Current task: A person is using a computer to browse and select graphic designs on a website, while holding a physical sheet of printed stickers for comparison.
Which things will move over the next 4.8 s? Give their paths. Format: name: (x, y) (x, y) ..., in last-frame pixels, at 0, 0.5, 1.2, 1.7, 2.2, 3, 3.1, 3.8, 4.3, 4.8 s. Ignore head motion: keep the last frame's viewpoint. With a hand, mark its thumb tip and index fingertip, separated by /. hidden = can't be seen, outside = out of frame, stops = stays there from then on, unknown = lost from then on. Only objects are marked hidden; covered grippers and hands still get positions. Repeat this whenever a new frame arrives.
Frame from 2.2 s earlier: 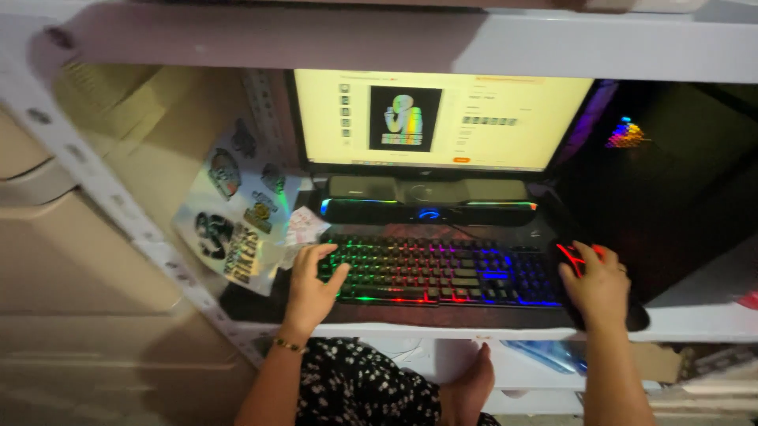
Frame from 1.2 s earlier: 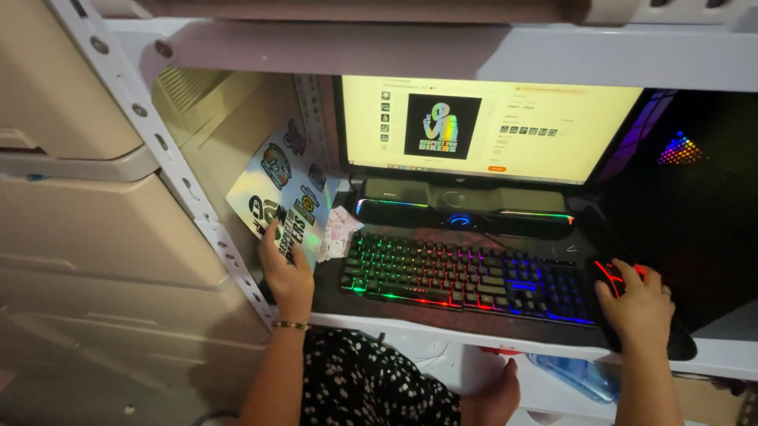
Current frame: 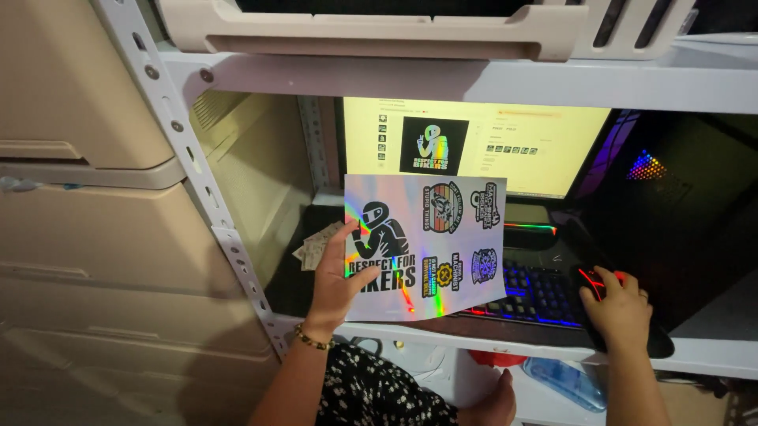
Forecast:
holographic sticker sheet: (424, 246) (420, 247) (420, 248) (416, 245) (352, 210) (296, 214) (294, 214) (289, 216) (285, 224) (285, 224)
left hand: (375, 276)/(361, 225) (378, 274)/(361, 222) (380, 272)/(363, 224) (366, 268)/(362, 229) (316, 248)/(296, 217) (295, 270)/(266, 252) (297, 273)/(264, 256) (330, 307)/(291, 284) (382, 290)/(347, 254) (381, 268)/(345, 236)

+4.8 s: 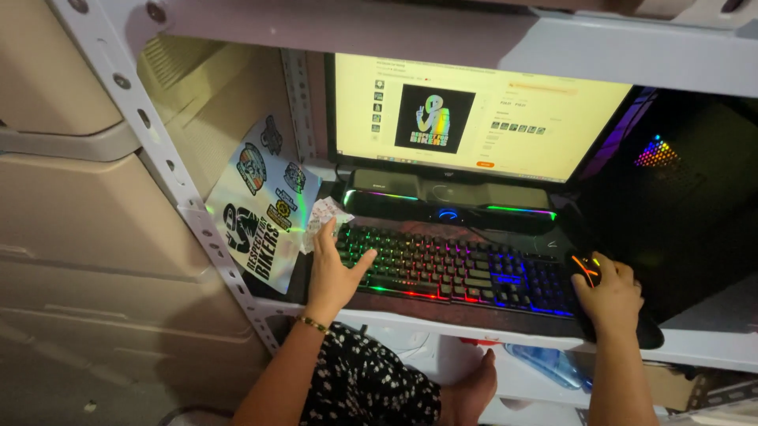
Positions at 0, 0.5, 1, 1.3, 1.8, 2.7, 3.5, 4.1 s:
left hand: (372, 253)/(332, 218) (371, 256)/(340, 227) (370, 257)/(344, 231) (369, 261)/(358, 243) (477, 383)/(488, 381) (464, 349)/(485, 345) (396, 272)/(401, 269) (334, 250)/(339, 236)

